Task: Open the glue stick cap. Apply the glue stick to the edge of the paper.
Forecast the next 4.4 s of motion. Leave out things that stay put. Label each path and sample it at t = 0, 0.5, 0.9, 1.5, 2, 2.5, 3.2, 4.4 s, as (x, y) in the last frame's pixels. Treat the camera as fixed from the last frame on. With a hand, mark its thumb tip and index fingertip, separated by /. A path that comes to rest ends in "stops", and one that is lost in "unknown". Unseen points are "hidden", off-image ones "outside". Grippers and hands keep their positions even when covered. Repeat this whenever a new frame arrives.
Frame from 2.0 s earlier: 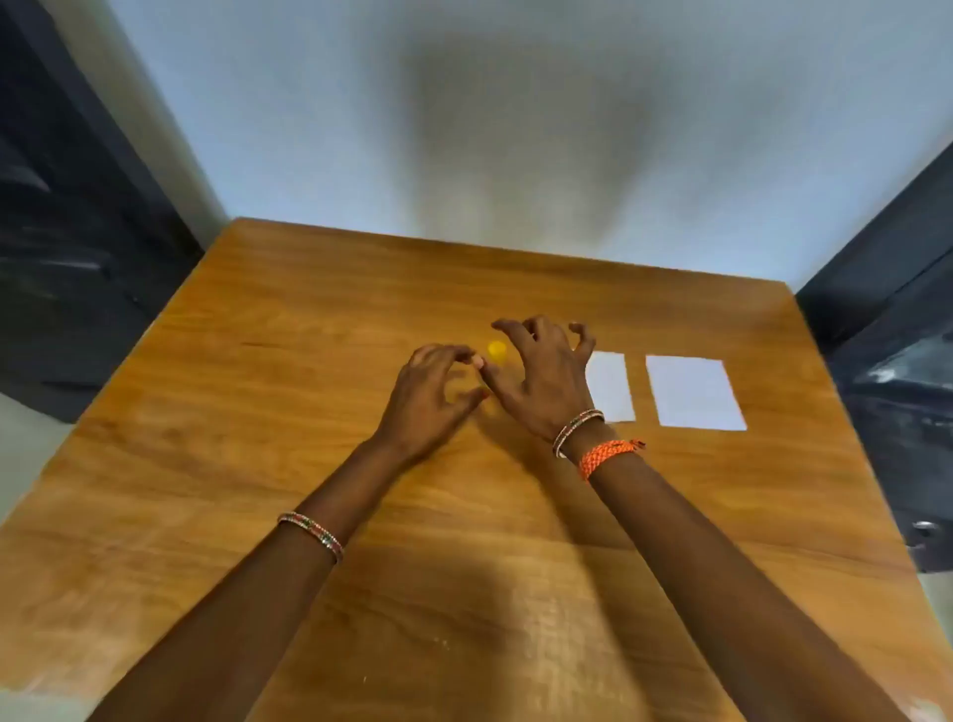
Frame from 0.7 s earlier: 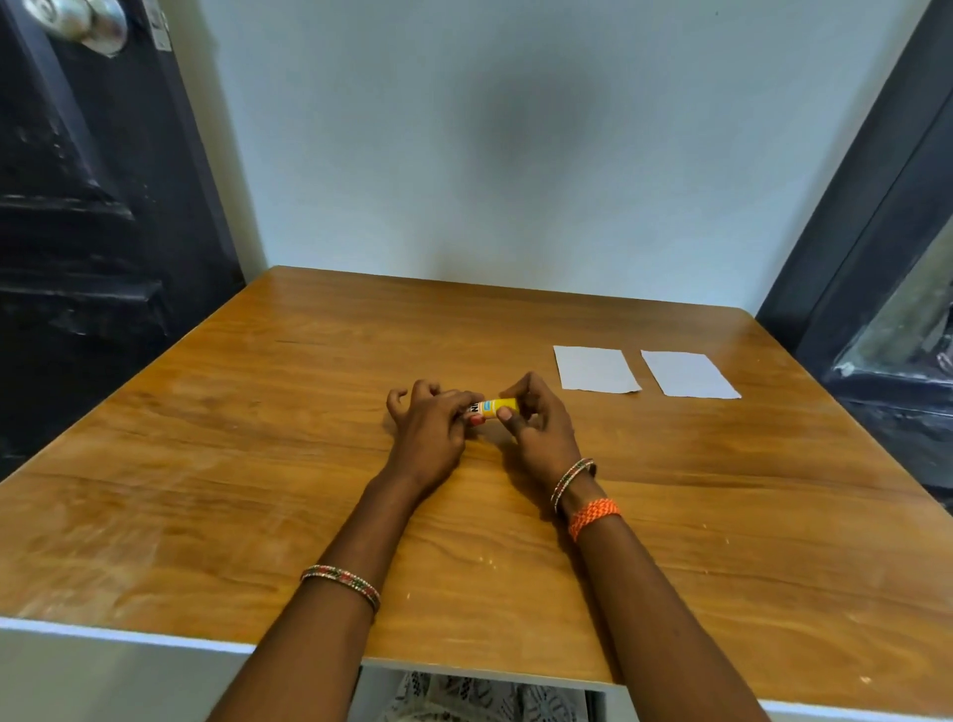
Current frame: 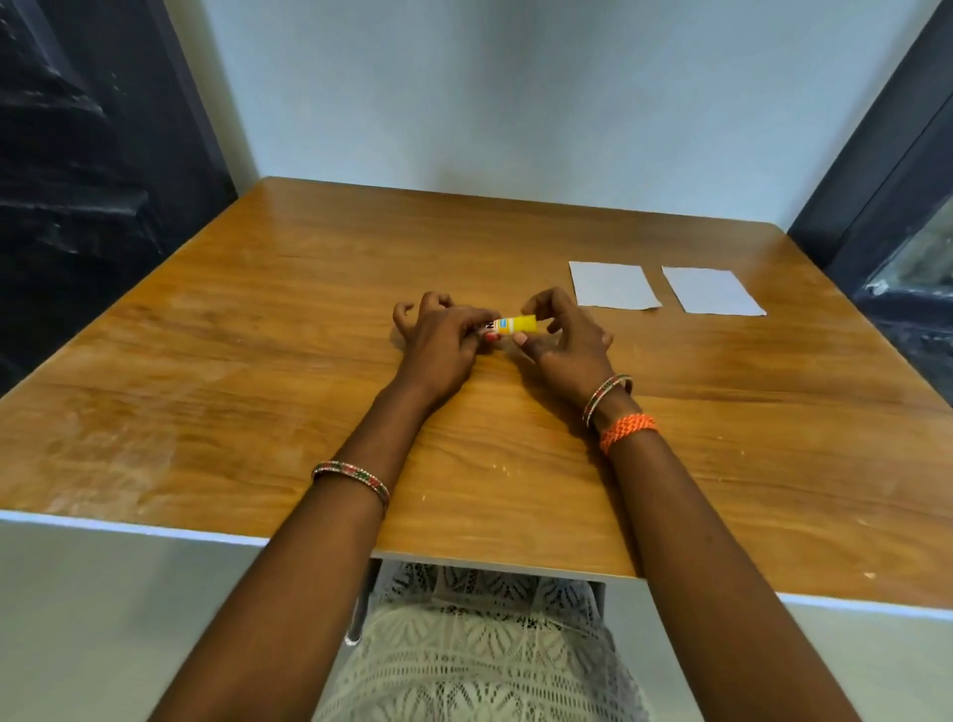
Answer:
glue stick: (494, 327) (493, 326) (468, 296) (445, 287) (448, 284) (521, 230) (515, 247) (536, 245)
yellow glue cap: (524, 323) (534, 321) (560, 289) (476, 298) (473, 306) hidden hidden hidden
left hand: (486, 323)/(505, 307) (481, 321)/(499, 301) (474, 291)/(478, 285) (450, 286)/(442, 274) (453, 286)/(444, 269) (536, 226)/(521, 220) (523, 238)/(516, 244) (538, 247)/(526, 224)
right hand: (514, 330)/(524, 312) (522, 329)/(525, 311) (551, 288)/(546, 280) (465, 301)/(471, 285) (461, 309)/(485, 274) (509, 281)/(541, 251) (522, 275)/(537, 258) (571, 255)/(529, 281)

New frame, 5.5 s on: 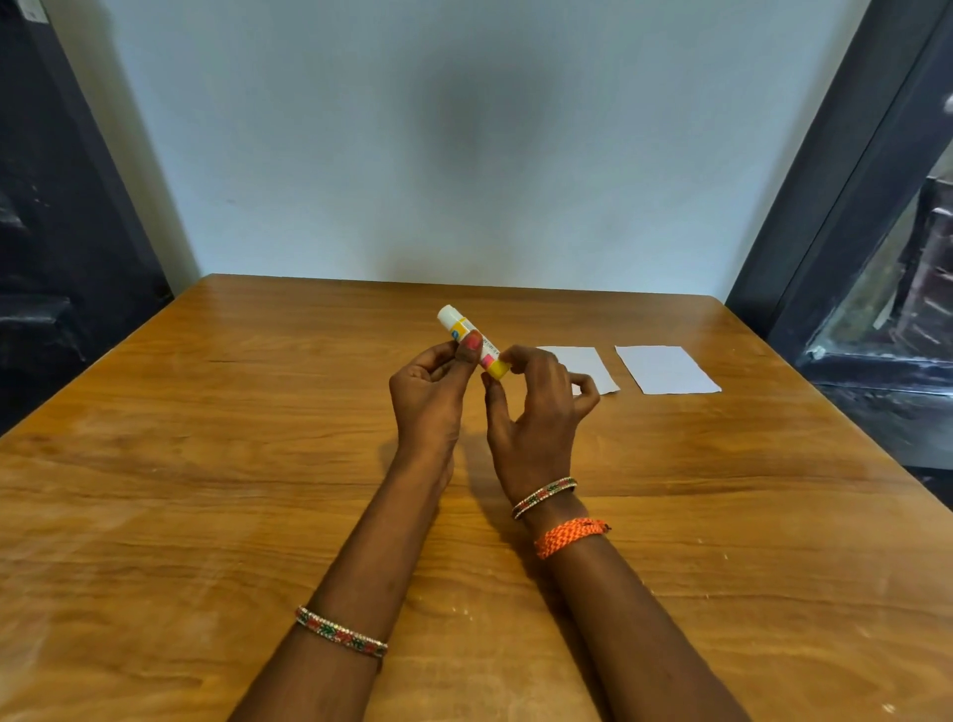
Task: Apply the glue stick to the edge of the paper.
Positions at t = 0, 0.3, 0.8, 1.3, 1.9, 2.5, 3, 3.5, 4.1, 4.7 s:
right hand: (486, 378)/(500, 352) (488, 374)/(504, 367) (481, 375)/(503, 355) (488, 367)/(507, 357) (485, 385)/(490, 358) (485, 365)/(503, 355) (478, 380)/(490, 362) (470, 379)/(487, 359) (475, 375)/(498, 356) (525, 346)/(509, 358)

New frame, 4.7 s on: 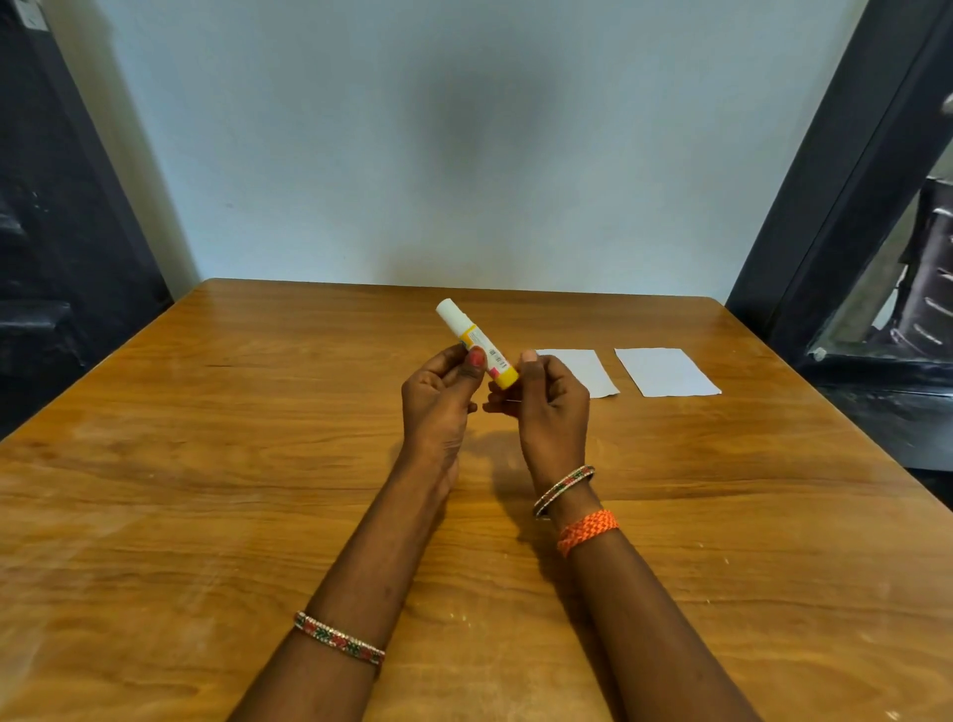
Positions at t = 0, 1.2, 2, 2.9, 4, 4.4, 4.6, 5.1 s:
glue stick: (478, 344) (669, 354) (580, 416) (521, 422) (514, 424) (535, 421) (545, 421) (564, 420)
white paper square: (581, 371) (588, 374) (547, 496) stops
left hand: (482, 355)/(478, 343) (587, 371)/(580, 345) (538, 513)/(536, 471) (517, 512)/(509, 477) (515, 509)/(509, 473) stops
right hand: (523, 350)/(507, 362) (666, 339)/(657, 347) (562, 402)/(564, 413) (504, 425)/(510, 420) (498, 429)/(504, 422) (518, 424)/(525, 421) (524, 423)/(533, 421) (541, 421)/(551, 421)

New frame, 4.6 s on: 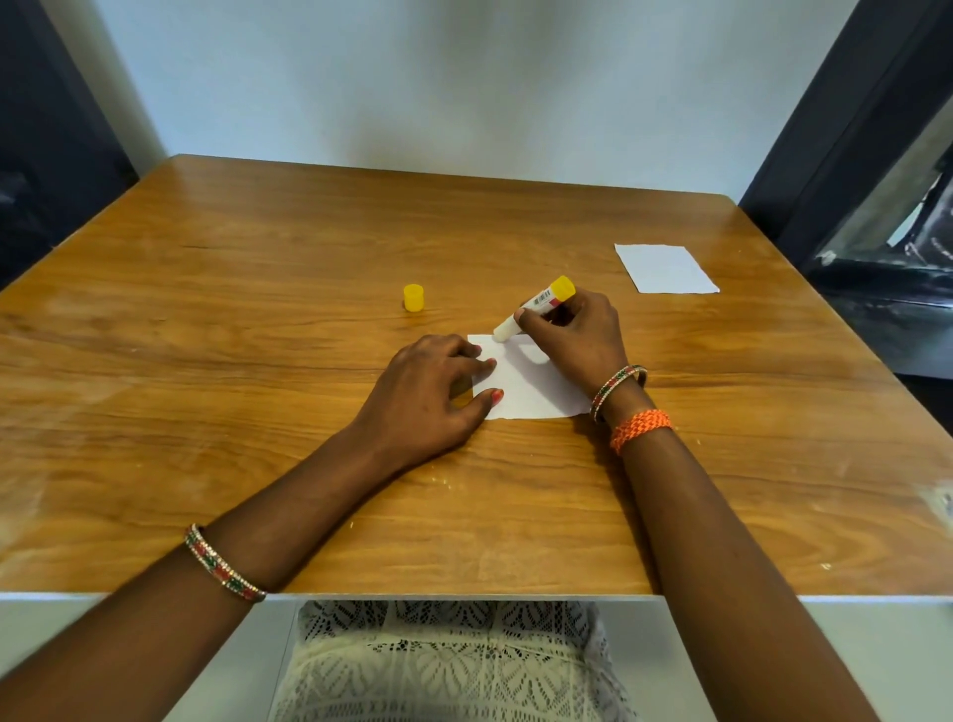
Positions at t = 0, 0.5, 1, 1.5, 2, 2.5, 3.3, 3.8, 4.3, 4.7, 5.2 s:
glue stick: (535, 308) (554, 307) (584, 307) (600, 308) (605, 297) (535, 302) (529, 301) (563, 317) (599, 332) (617, 333) (590, 323)
white paper square: (524, 377) (524, 377) (524, 377) (524, 377) (517, 375) (517, 386) (514, 386) (514, 386) (514, 386) (514, 386) (511, 393)
left hand: (502, 388)/(496, 353) (503, 389)/(497, 353) (503, 390)/(497, 355) (503, 390)/(497, 355) (504, 393)/(482, 373) (511, 403)/(496, 364) (511, 398)/(497, 362) (510, 399)/(499, 360) (511, 399)/(498, 361) (515, 400)/(492, 369) (511, 389)/(511, 360)
right hand: (513, 309)/(523, 309) (530, 307)/(541, 309) (560, 304)/(574, 303) (577, 301)/(592, 301) (591, 292)/(603, 289) (518, 304)/(525, 299) (512, 300)/(521, 297) (545, 316)/(554, 309) (572, 336)/(580, 330) (596, 331)/(599, 321) (567, 324)/(573, 318)

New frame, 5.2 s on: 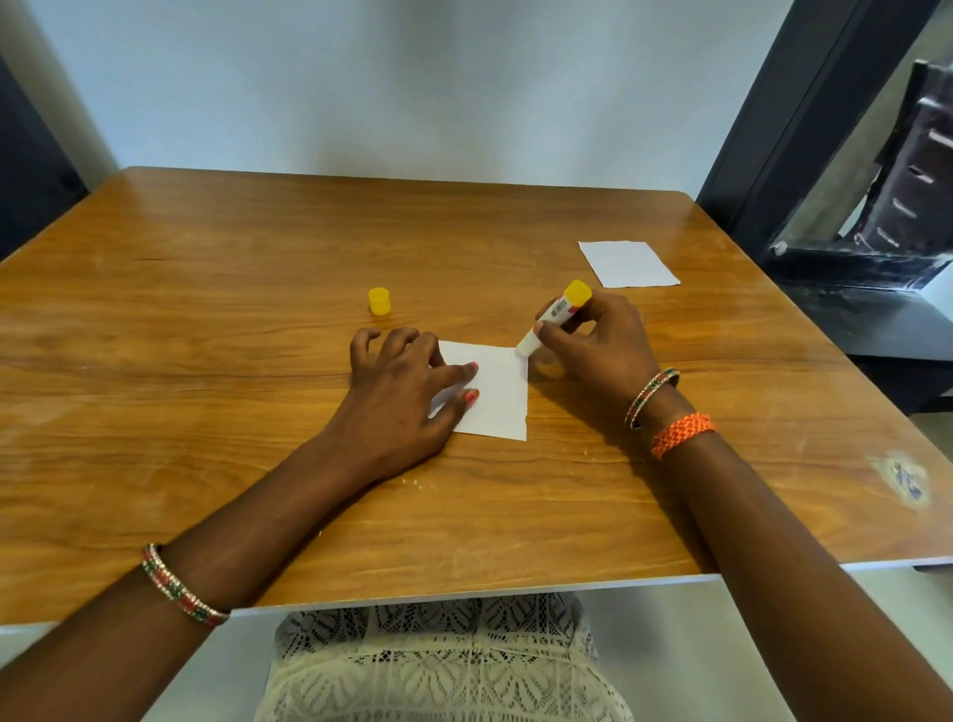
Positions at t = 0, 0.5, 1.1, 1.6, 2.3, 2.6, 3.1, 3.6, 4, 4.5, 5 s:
glue stick: (554, 317) (549, 321) (557, 333) (552, 329) (551, 365) (552, 383) (575, 355) (578, 347) (570, 348) (569, 352) (568, 377)
white paper square: (479, 390) (481, 390) (481, 390) (481, 390) (481, 390) (481, 390) (479, 394) (475, 405) (486, 415) (477, 409) (477, 409)
left hand: (478, 385)/(479, 357) (468, 384)/(479, 359) (466, 386)/(483, 356) (464, 386)/(482, 358) (464, 387)/(482, 357) (464, 387)/(482, 359) (462, 384)/(467, 365) (482, 419)/(501, 381) (483, 407)/(498, 378) stops
right hand: (531, 319)/(537, 313) (526, 322)/(534, 317) (534, 328)/(535, 322) (534, 325)/(539, 318) (526, 362)/(527, 357) (528, 382)/(527, 374) (556, 354)/(553, 353) (561, 341)/(567, 332) (552, 342)/(558, 340) (544, 346)/(552, 348) (549, 372)/(552, 371)

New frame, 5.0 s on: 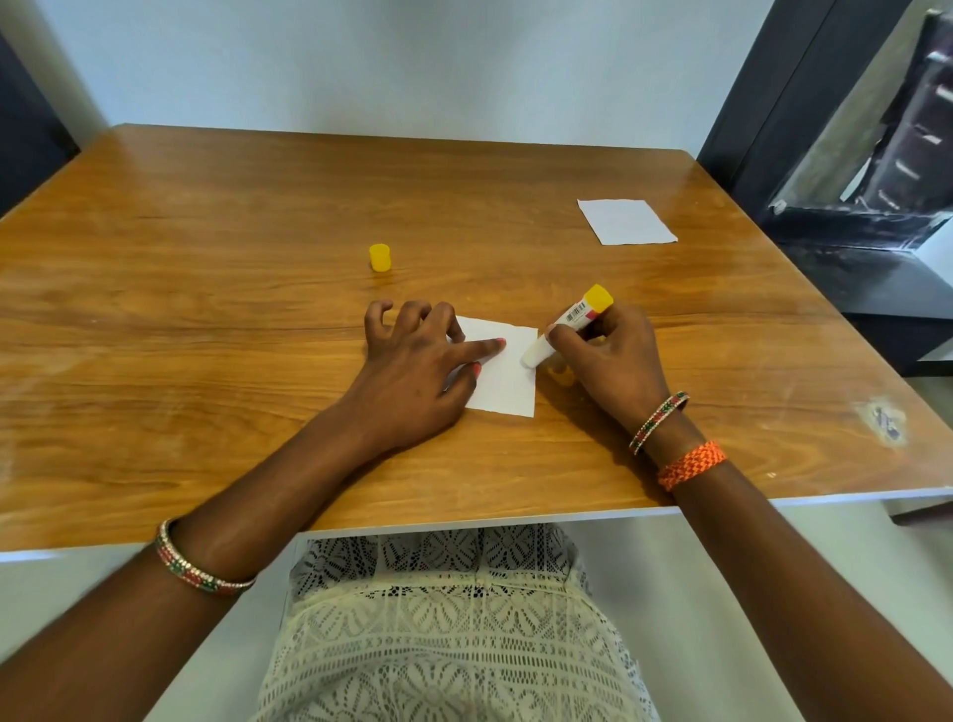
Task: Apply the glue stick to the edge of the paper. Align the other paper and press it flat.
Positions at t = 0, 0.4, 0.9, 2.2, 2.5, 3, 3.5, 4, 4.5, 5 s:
glue stick: (567, 326) (567, 353) (583, 355) (450, 223) stops
white paper square: (625, 222) (625, 222) (625, 222) (625, 222) (625, 222) (624, 223) (623, 165) (567, 216) (527, 310) (489, 322)
left hand: (480, 359)/(505, 329) (481, 358)/(504, 328) (481, 358)/(504, 329) (369, 199)/(383, 197) (401, 192)/(412, 207) (589, 212)/(599, 223) (582, 180)/(590, 202) (546, 226)/(548, 253) (478, 301)/(473, 339) (405, 359)/(407, 306)
right hand: (548, 322)/(552, 322) (546, 353)/(550, 352) (566, 351)/(562, 356) (440, 244)/(451, 205) (487, 213)/(500, 166) (617, 225)/(660, 237) (641, 170)/(635, 193) (602, 209)/(586, 217) (561, 284)/(563, 299) (509, 304)/(514, 318)

